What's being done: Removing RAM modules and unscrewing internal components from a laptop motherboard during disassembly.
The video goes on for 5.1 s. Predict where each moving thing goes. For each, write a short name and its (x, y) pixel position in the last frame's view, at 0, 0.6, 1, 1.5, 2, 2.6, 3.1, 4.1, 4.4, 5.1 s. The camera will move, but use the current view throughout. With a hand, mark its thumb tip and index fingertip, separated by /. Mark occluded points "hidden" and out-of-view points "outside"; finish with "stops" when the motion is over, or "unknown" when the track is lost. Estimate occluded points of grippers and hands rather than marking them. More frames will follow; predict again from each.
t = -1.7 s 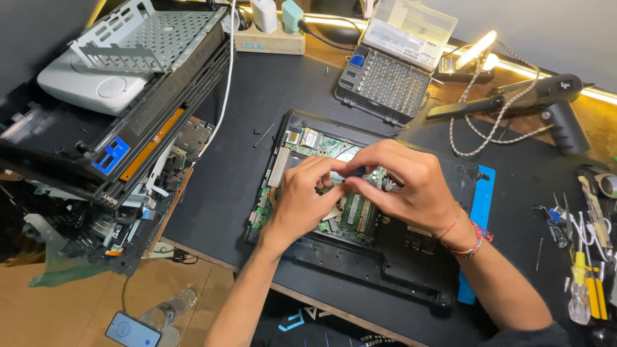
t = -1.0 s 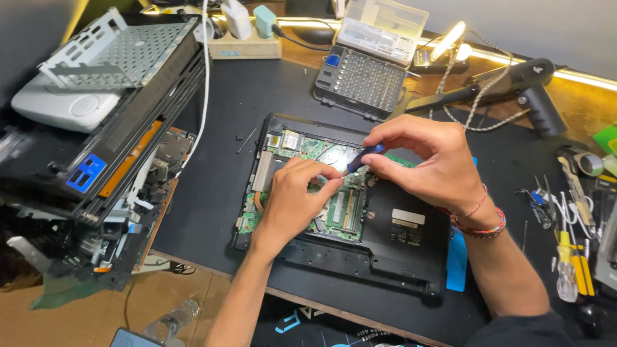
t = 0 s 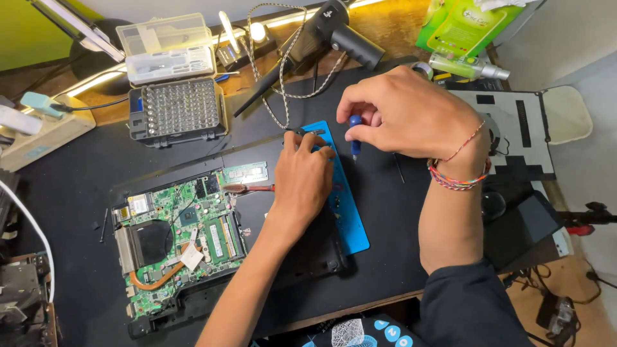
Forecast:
blue precision screwdriver: (355, 135) (178, 227) (122, 261) (113, 284) (114, 285) (106, 304) (98, 314) (97, 308) (92, 309) (88, 307)
left hand: (323, 157)/(330, 155) (186, 236)/(185, 223) (140, 271)/(140, 260) (129, 287)/(130, 279) (132, 285)/(131, 279) (122, 294)/(117, 294) (114, 310)/(112, 277) (135, 285)/(124, 287) (140, 284)/(123, 283) (142, 291)/(118, 287)
right hand: (351, 133)/(347, 126) (166, 248)/(154, 235) (116, 278)/(91, 273) (105, 303)/(81, 298) (107, 297)/(80, 297) (100, 315)/(91, 318) (98, 304)/(82, 328) (93, 307)/(72, 330) (92, 311)/(79, 330) (87, 318)/(64, 334)

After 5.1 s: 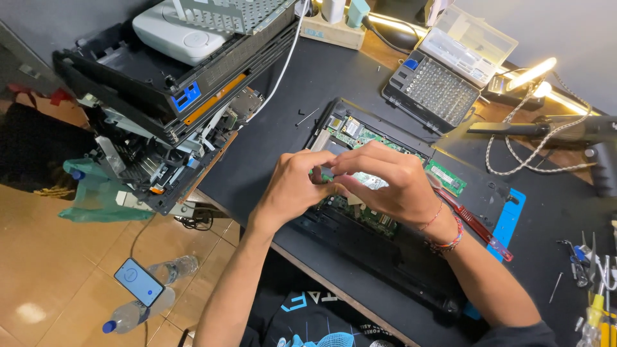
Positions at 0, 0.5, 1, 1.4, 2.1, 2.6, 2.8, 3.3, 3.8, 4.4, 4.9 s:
blue precision screwdriver: (329, 169) (328, 168) (322, 173) (336, 171) (354, 167) (348, 168) (348, 167) (345, 173) (342, 169) (345, 175) (344, 170)
left hand: (350, 190)/(339, 172) (347, 184)/(333, 179) (349, 186)/(331, 178) (342, 183)/(333, 181) (354, 182)/(351, 177) (335, 182)/(344, 176) (334, 183)/(343, 177) (336, 186)/(339, 182) (345, 183)/(339, 173) (342, 184)/(336, 182) (330, 185)/(330, 179)
right hand: (338, 178)/(330, 175) (339, 176)/(325, 173) (333, 189)/(328, 176) (340, 175)/(340, 168) (352, 173)/(355, 160) (347, 175)/(347, 161) (347, 174)/(347, 160) (345, 178)/(341, 170) (345, 176)/(338, 172) (329, 186)/(328, 173) (349, 177)/(333, 158)

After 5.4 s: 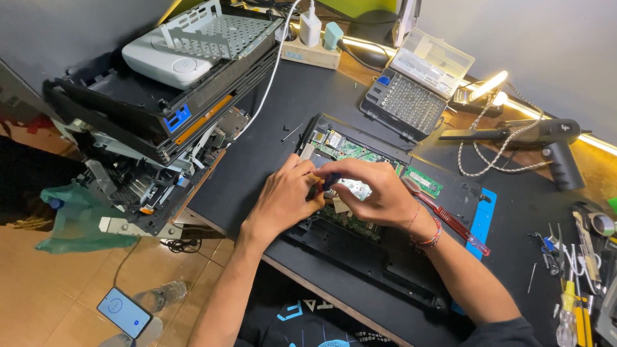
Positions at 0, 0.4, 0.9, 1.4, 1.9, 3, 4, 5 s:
blue precision screwdriver: (329, 180) (330, 180) (328, 182) (330, 182) (328, 181) (315, 181) (317, 183) (322, 184)
left hand: (319, 194)/(310, 194) (319, 196)/(310, 194) (321, 196)/(309, 198) (322, 192)/(313, 198) (328, 192)/(315, 191) (331, 194)/(320, 185) (329, 194)/(324, 189) (327, 194)/(325, 194)
right hand: (336, 187)/(317, 175) (337, 184)/(319, 172) (336, 186)/(318, 174) (338, 185)/(321, 176) (333, 186)/(318, 176) (319, 193)/(311, 182) (324, 190)/(316, 185) (325, 190)/(318, 182)

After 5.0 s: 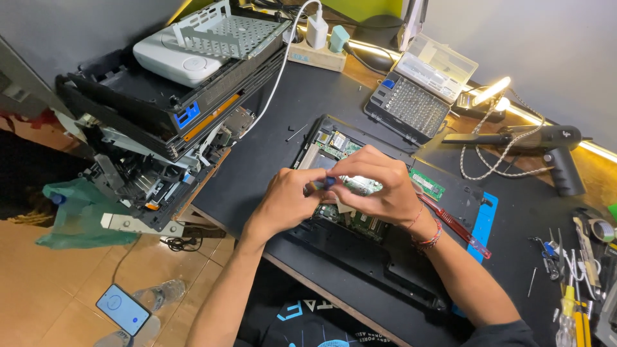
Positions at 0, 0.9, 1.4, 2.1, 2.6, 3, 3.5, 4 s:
blue precision screwdriver: (328, 182) (330, 179) (335, 177) (542, 236) (570, 273) (562, 275) (560, 269) (560, 268)
left hand: (332, 193)/(331, 192) (334, 194)/(329, 182) (340, 194)/(337, 179) (456, 240)/(468, 227) (488, 274)/(498, 274) (485, 280)/(497, 276) (493, 276)/(504, 275) (489, 274)/(498, 274)
right hand: (331, 188)/(325, 180) (329, 190)/(322, 177) (341, 179)/(333, 173) (545, 230)/(545, 224) (563, 272)/(560, 258) (557, 274)/(551, 258) (558, 267)/(548, 248) (553, 269)/(548, 251)

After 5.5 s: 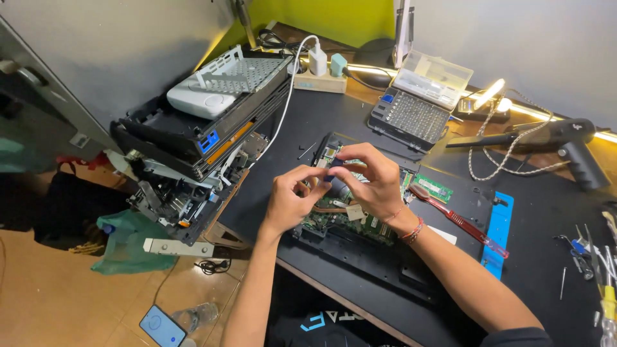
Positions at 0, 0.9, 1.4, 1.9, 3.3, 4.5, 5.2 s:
blue precision screwdriver: (332, 171) (366, 202) (364, 206) (364, 211) (356, 221) stops
left hand: (331, 184)/(331, 173) (362, 220)/(363, 213) (361, 224)/(360, 218) (359, 221)/(359, 217) (313, 198)/(325, 198) stops
right hand: (334, 169)/(339, 156) (361, 210)/(362, 198) (359, 214)/(359, 202) (360, 217)/(364, 208) (353, 224)/(356, 220) (355, 220)/(358, 220) (354, 223)/(346, 215)

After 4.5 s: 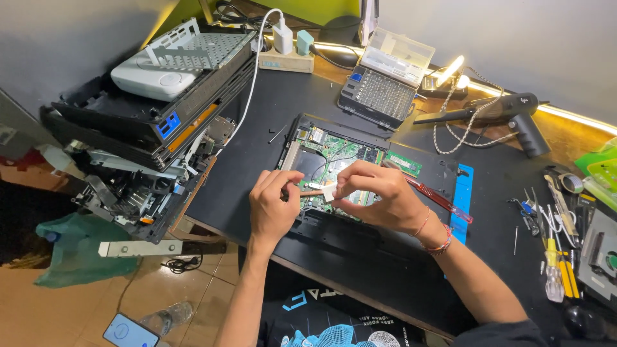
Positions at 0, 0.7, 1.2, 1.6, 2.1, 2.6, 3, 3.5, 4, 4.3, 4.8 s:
right hand: (335, 199)/(338, 198) (334, 202)/(326, 195) (340, 203)/(332, 200) (334, 203)/(334, 197) (337, 203)/(329, 190) (336, 204)/(331, 197) (336, 200)/(330, 193) (329, 198)/(324, 195) (333, 197)/(331, 190) (338, 199)/(327, 190) (336, 199)/(338, 193)

